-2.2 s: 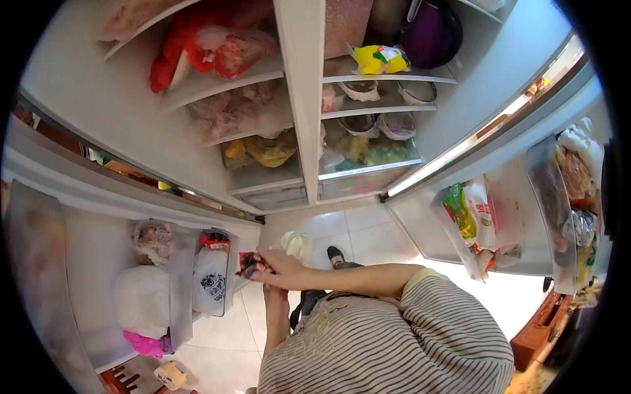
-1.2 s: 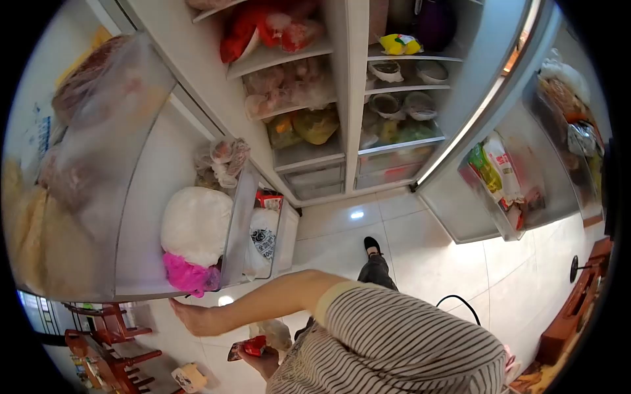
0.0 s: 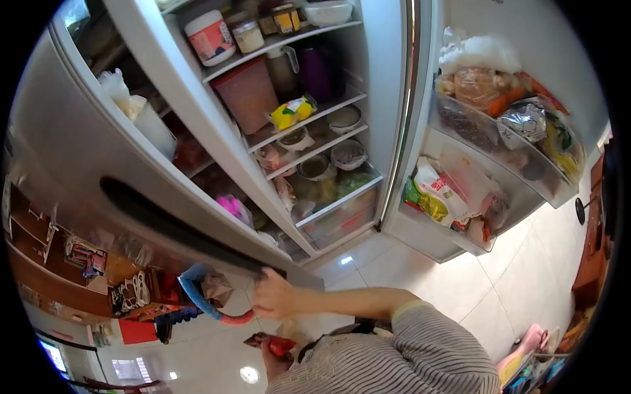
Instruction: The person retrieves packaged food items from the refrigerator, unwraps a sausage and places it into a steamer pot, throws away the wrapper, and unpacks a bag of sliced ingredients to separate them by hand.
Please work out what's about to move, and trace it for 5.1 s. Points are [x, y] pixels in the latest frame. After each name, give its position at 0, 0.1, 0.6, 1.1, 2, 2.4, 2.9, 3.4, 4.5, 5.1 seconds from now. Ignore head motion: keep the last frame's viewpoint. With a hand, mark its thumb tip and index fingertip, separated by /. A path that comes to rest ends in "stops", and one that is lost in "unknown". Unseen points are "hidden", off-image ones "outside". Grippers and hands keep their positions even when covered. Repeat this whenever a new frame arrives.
red sausage packet: [272, 344] [281, 331] [297, 293] [312, 291] [327, 286] [332, 284] [333, 288] [336, 282] [322, 286] [303, 279]
pale plastic bag of sliced food: [293, 332] [302, 319] [321, 287] [327, 279] [340, 276] [345, 274] [347, 280] [350, 271] [337, 275] [324, 271]
steel freezer door: [148, 222] [152, 194] [151, 205] [179, 302] stops
left hand: [273, 343]/[273, 340] [273, 326]/[282, 326] [291, 290]/[296, 288] [310, 287]/[315, 287] [323, 281]/[329, 285] [327, 281]/[334, 283] [329, 285]/[337, 288] [334, 279]/[340, 280] [318, 285]/[326, 288] [305, 275]/[314, 278]
right hand: [258, 308]/[258, 306] [257, 279]/[257, 277] [255, 226]/[251, 225] [317, 252]/[317, 251] [331, 229]/[329, 227] [332, 210]/[332, 202] [335, 206]/[334, 198] [336, 208]/[332, 199] [312, 148]/[319, 138] [306, 130]/[308, 128]

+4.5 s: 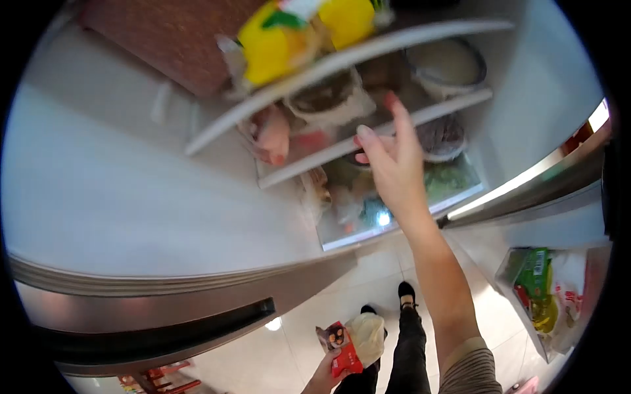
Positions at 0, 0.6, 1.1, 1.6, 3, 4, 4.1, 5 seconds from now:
red sausage packet: [339, 349] [309, 353] [325, 357] [330, 378] [328, 368] [334, 353] [333, 352] [317, 346]
pale plastic bag of sliced food: [366, 336] [344, 349] [368, 355] [374, 363] [349, 354] [354, 333] [354, 330] [323, 332]
left hand: [332, 354]/[345, 345] [309, 358]/[329, 346] [321, 350]/[342, 335] [313, 379]/[337, 360] [321, 367]/[334, 358] [328, 353]/[338, 344] [328, 350]/[337, 341] [311, 348]/[322, 335]
right hand: [365, 133]/[386, 101] [355, 75]/[360, 70] [375, 106]/[387, 91] [368, 292]/[366, 286] [329, 228]/[332, 210] [305, 100]/[318, 87] [308, 107]/[319, 86] [427, 311]/[423, 267]

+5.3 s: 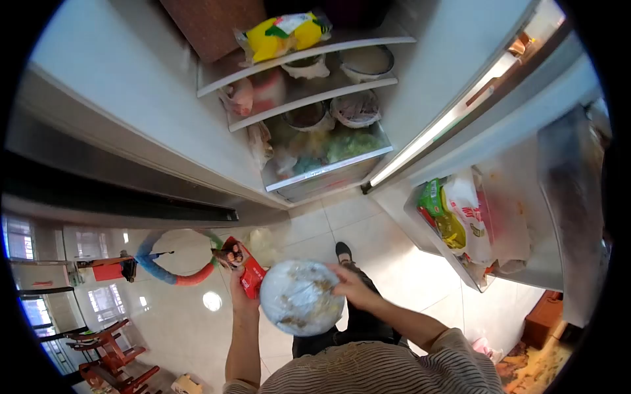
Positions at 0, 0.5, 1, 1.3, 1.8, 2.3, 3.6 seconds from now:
red sausage packet: [244, 266] [224, 299] [246, 330] [274, 350] [280, 331] [290, 314] [291, 310]
pale plastic bag of sliced food: [264, 243] [256, 295] [283, 325] [303, 338] [293, 311] [306, 295] [305, 292]
plastic-wrapped plate of food: [302, 296] [271, 348] [283, 373] [309, 385] [303, 359] [315, 328] [314, 324]
clear refrigerator drawer: [328, 180] [328, 180] [328, 180] [328, 180] [328, 180] [326, 184] [331, 203]
left hand: [238, 268]/[247, 260] [215, 302]/[234, 296] [246, 338]/[254, 325] [274, 359]/[277, 342] [283, 340]/[282, 322] [294, 320]/[296, 311] [292, 312]/[298, 310]
right hand: [334, 294]/[320, 268] [298, 347]/[282, 322] [307, 374]/[291, 345] [328, 370]/[314, 355] [328, 219]/[327, 221] [333, 179]/[329, 178] [311, 200]/[310, 198]

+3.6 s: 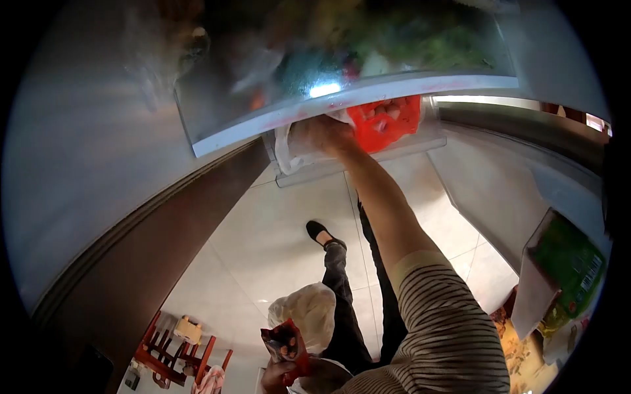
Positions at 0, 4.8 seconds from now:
right hand: [316, 133]/[314, 127] [382, 102]/[380, 94]

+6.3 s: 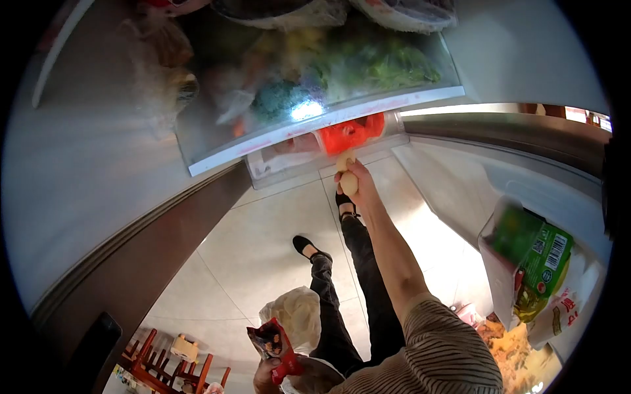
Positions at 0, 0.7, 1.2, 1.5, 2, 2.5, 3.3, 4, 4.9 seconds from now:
red sausage packet: [275, 349] [266, 381] outside outside outside outside outside [75, 346] [59, 319]
pale plastic bag of sliced food: [294, 317] [285, 359] outside outside outside outside [127, 390] [69, 339] [56, 313]
refrigerator door with condiment racks: [532, 222] [532, 222] [593, 211] [587, 208] [548, 356] hidden hidden hidden hidden
plastic-wrapped plate of food: [314, 375] outside outside outside outside outside outside [75, 347] [57, 316]
pair of eggs: [347, 173] [468, 292] hidden hidden hidden outside [117, 392] [66, 339] [52, 309]
left hand: [277, 358]/[283, 344] [267, 392]/[266, 367] outside outside outside outside outside/[133, 392] [74, 347]/[75, 343] [58, 319]/[59, 317]
right hand: [349, 161]/[343, 158] [468, 282]/[470, 279] [556, 261]/[554, 256] [554, 261]/[554, 257] [515, 349]/[519, 344] outside outside/[120, 392] [67, 342]/[69, 340] [53, 312]/[55, 311]

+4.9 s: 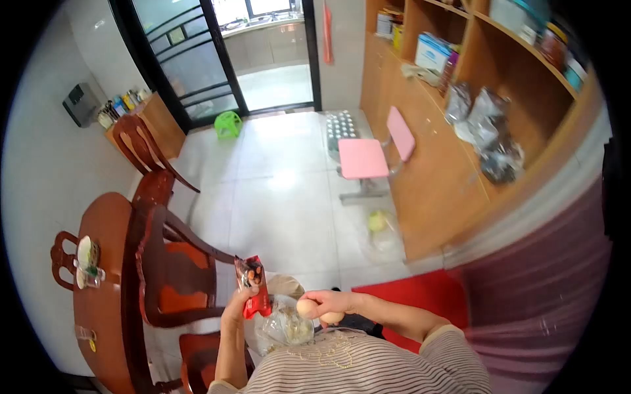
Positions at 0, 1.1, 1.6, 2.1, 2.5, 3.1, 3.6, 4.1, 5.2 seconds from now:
red sausage packet: [252, 286] [247, 66] [253, 45] [262, 33] [273, 25] [292, 16] [296, 16] [295, 17] [273, 16]
pale plastic bag of sliced food: [284, 287] [259, 65] [262, 45] [270, 35] [280, 27] [297, 18] [301, 17] [301, 18] [279, 16]
plastic-wrapped plate of food: [282, 325] [256, 72] [259, 48] [265, 36] [274, 29] [289, 19] [294, 18] [295, 18] [277, 19]
pair of eggs: [318, 312] [267, 37] [268, 23] [284, 10] [306, 5] [326, 12] [327, 14] hidden [305, 5]
left hand: [254, 287]/[260, 280] [247, 63]/[249, 68] [253, 44]/[255, 47] [262, 32]/[263, 34] [273, 24]/[275, 27] [292, 15]/[294, 18] [296, 14]/[297, 18] [295, 15]/[297, 19] [274, 14]/[275, 17]
right hand: [307, 316]/[300, 306] [265, 59]/[263, 65] [267, 41]/[267, 45] [288, 25]/[290, 27] [317, 17]/[321, 19] [334, 24]/[336, 24] [335, 24]/[338, 22] [335, 25]/[338, 22] [282, 18]/[282, 20]

